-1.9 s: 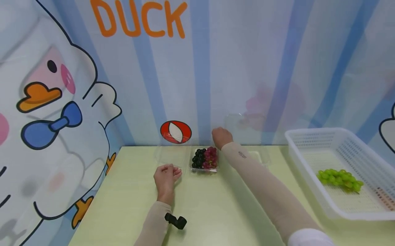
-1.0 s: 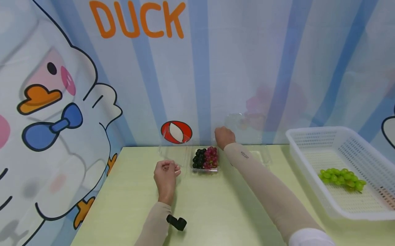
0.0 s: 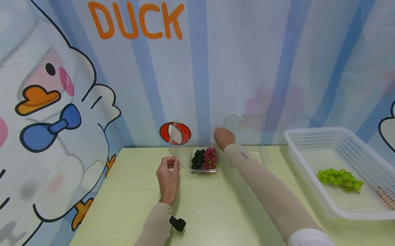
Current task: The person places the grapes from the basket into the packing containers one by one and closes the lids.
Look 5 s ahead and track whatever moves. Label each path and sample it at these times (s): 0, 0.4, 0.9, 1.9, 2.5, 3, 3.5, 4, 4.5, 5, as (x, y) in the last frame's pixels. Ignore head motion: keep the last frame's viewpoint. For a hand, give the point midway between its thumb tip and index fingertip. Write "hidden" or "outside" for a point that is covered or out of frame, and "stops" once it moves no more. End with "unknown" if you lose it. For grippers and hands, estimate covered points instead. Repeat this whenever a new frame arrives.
clear clamshell container with dark and red grapes: (196, 156) (198, 155) (200, 155) (202, 155) (203, 155) stops
left hand: (178, 156) (183, 157) (189, 160) (194, 162) (195, 163) (197, 164) (198, 164) (200, 160) (201, 158) (203, 151)
right hand: (215, 137) (215, 138) (215, 138) (213, 139) (214, 129) (214, 126) (214, 128) (215, 135) (214, 139) (213, 138)

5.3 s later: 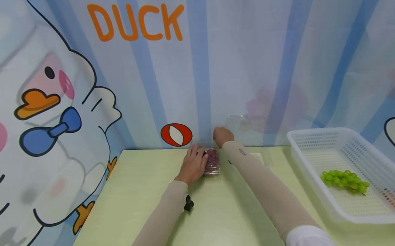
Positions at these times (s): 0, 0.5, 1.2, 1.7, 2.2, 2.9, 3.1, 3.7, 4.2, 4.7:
right hand: (214, 138) (213, 137) (214, 138) (216, 147) (218, 157) stops

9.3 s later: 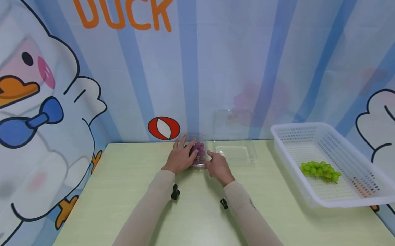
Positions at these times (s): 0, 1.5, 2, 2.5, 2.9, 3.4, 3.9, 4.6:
left hand: (196, 143) (207, 141) (210, 142) unknown
right hand: (206, 153) (207, 155) (215, 154) (227, 150) (243, 147) (264, 144) (280, 143) (298, 149)

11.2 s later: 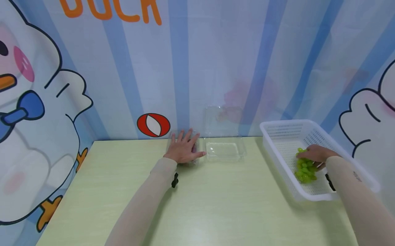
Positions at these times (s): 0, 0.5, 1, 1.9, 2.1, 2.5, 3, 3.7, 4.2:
bunch of green grapes: (306, 167) (305, 167) (305, 164) (303, 151) (302, 149) (301, 144) (299, 137) (288, 132) (277, 131)
right hand: (293, 155) (294, 152) (297, 151) (299, 140) (298, 137) (297, 133) (295, 127) (286, 121) (274, 120)

